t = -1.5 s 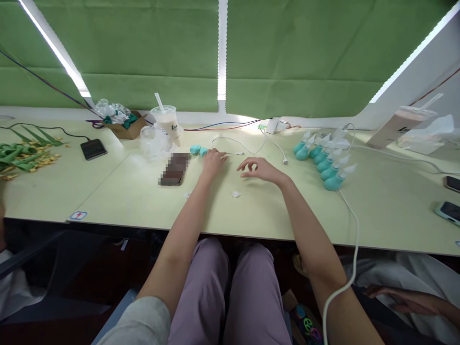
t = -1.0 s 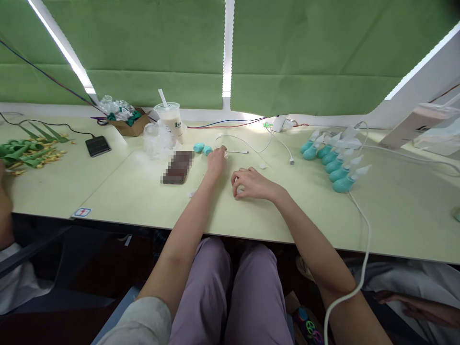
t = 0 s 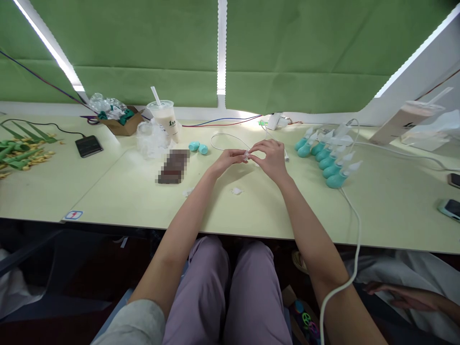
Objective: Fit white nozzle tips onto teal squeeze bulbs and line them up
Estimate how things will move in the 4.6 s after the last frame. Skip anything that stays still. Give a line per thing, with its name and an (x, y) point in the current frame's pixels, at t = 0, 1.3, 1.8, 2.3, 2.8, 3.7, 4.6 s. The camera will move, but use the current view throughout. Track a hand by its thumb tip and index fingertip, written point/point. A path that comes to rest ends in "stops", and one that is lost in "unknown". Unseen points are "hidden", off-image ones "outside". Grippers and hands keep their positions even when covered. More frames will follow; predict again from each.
white nozzle tip: hidden hidden hidden hidden (257, 164) (252, 154) (249, 163)
left hand: (249, 156)/(252, 156) (249, 153)/(250, 155) (250, 150)/(252, 153) (250, 152)/(251, 153) (239, 147)/(240, 147) (249, 152)/(245, 156) (251, 165)/(245, 163)
right hand: (249, 154)/(248, 154) (248, 154)/(247, 149) (248, 152)/(246, 147) (248, 152)/(245, 146) (258, 166)/(256, 163) (250, 154)/(249, 154) (249, 164)/(250, 164)

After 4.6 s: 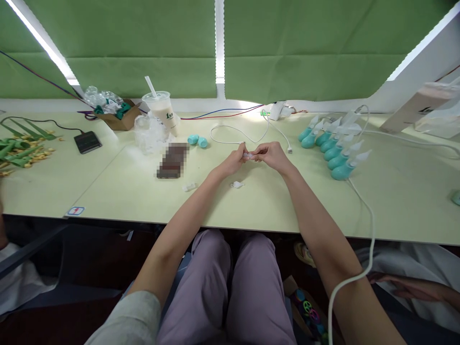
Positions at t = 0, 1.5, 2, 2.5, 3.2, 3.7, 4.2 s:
teal squeeze bulb: (202, 142) (207, 141) (238, 152) (243, 150) (244, 156) (244, 158) (242, 149)
white nozzle tip: (249, 155) (250, 152) (258, 143) (259, 142) (256, 155) (254, 157) (243, 135)
small white nozzle collar: (245, 156) (243, 155) (251, 144) (254, 144) (251, 156) (250, 158) (242, 141)
left hand: (251, 157)/(245, 155) (206, 150)/(208, 142) (242, 158)/(245, 151) (250, 153)/(248, 150) (250, 161)/(245, 158) (250, 163)/(244, 161) (244, 141)/(245, 147)
right hand: (249, 157)/(251, 157) (245, 154)/(248, 151) (251, 145)/(254, 142) (256, 145)/(255, 141) (252, 158)/(251, 153) (249, 160)/(248, 157) (254, 143)/(258, 125)

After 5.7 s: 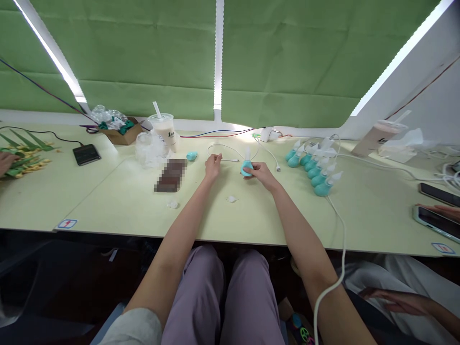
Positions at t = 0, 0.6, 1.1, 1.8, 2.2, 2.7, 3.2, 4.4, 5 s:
teal squeeze bulb: (247, 169) (245, 169) (244, 169) (242, 170) (248, 170) (284, 154) hidden (288, 175) (276, 190)
white nozzle tip: (247, 155) (245, 154) (245, 155) (244, 156) (250, 156) hidden hidden (273, 171) (269, 180)
teal squeeze bulb with white nozzle: (314, 172) (314, 172) (314, 172) (314, 172) (314, 172) (314, 172) (314, 172) (314, 172) (344, 170)
left hand: (219, 154)/(221, 159) (220, 154)/(221, 160) (221, 154)/(223, 161) (223, 156)/(225, 162) (225, 158)/(226, 163) (225, 158)/(226, 163) (226, 159)/(227, 164) (228, 160)/(227, 164) (266, 182)/(275, 177)
right hand: (243, 168)/(243, 170) (243, 169)/(240, 169) (243, 169)/(239, 168) (240, 171)/(239, 171) (244, 168)/(245, 169) (278, 152)/(281, 153) (294, 168)/(301, 165) (380, 166)/(384, 151) (348, 177)/(354, 172)

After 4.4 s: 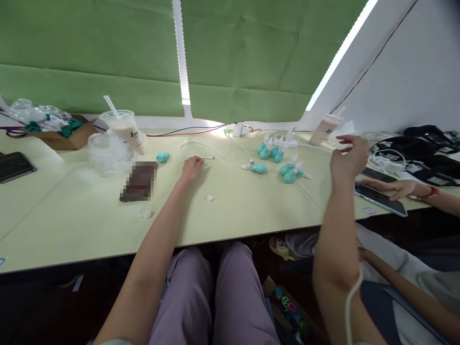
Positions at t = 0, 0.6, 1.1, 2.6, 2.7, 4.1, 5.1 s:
teal squeeze bulb: (259, 169) (251, 184) (259, 176) (267, 165) stops
white nozzle tip: (247, 167) (244, 175) (252, 167) hidden hidden (271, 152) (271, 152)
white nozzle tip: (210, 197) (210, 197) (210, 197) (210, 197) (210, 197) (210, 197) (210, 165)
teal squeeze bulb with white nozzle: (298, 172) (304, 160) (285, 160) (281, 164) stops
left hand: (202, 160)/(202, 163) (241, 178)/(249, 172) (253, 169)/(256, 168) (273, 159)/(266, 157) (273, 159)/(266, 156) (191, 160)/(193, 164) (208, 169)/(210, 166)
right hand: (328, 155)/(329, 142) (306, 165)/(310, 161) (296, 156)/(290, 153) (296, 153)/(292, 145) (299, 146)/(298, 136) (272, 148)/(273, 143) (210, 168)/(212, 165)

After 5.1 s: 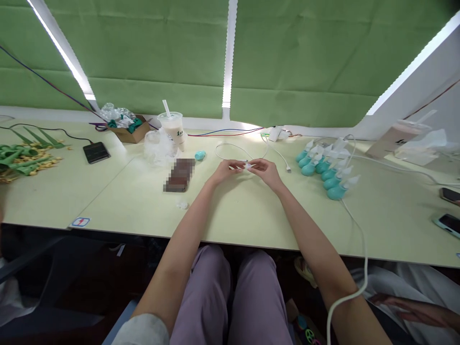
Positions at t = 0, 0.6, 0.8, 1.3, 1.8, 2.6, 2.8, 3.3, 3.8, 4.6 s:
white nozzle tip: (247, 166) (220, 153) (206, 146) (150, 128) (179, 140) (228, 160) (237, 164) (237, 161) (233, 161) (233, 159)
translucent white nozzle piece: (183, 205) (183, 205) (183, 205) (183, 205) (206, 187) (243, 177) (242, 178) (245, 175) stops
left hand: (244, 170)/(246, 167) (222, 153)/(221, 152) (207, 143)/(207, 144) (154, 125)/(159, 126) (185, 139)/(186, 141) (226, 161)/(227, 159) (235, 168)/(236, 165) (234, 168)/(236, 165) (230, 170)/(232, 167) (226, 171)/(232, 169)
right hand: (247, 169)/(248, 166) (254, 169)/(250, 166) (249, 173)/(246, 172) (200, 200)/(195, 191) (207, 190)/(202, 184) (244, 173)/(243, 169) (245, 172)/(243, 168) (243, 178)/(241, 173) (261, 167)/(257, 165) (304, 165)/(313, 152)

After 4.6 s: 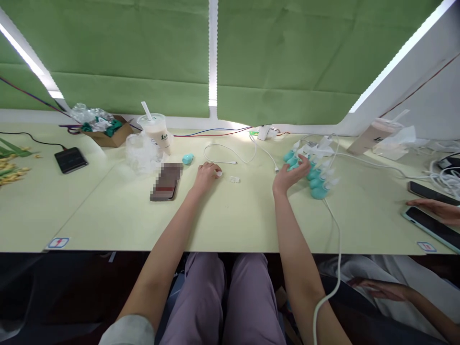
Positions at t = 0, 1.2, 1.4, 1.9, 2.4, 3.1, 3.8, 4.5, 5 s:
white nozzle tip: (219, 173) (203, 174) stops
crumpled clear plastic bag: (142, 153) (136, 158) (134, 158) (130, 161) (127, 161) (127, 163) (127, 162) (127, 162) (131, 159)
left hand: (215, 176)/(221, 174) (133, 174)/(129, 170) (140, 170)/(145, 166) (142, 175)/(152, 174) (152, 177)/(165, 173) (155, 159)/(158, 160) (156, 158)/(156, 161) (158, 159)/(157, 160) (149, 174)/(150, 166)
right hand: (290, 168)/(298, 156) (272, 168)/(267, 160) (271, 168)/(266, 160) (269, 168)/(262, 163) stops

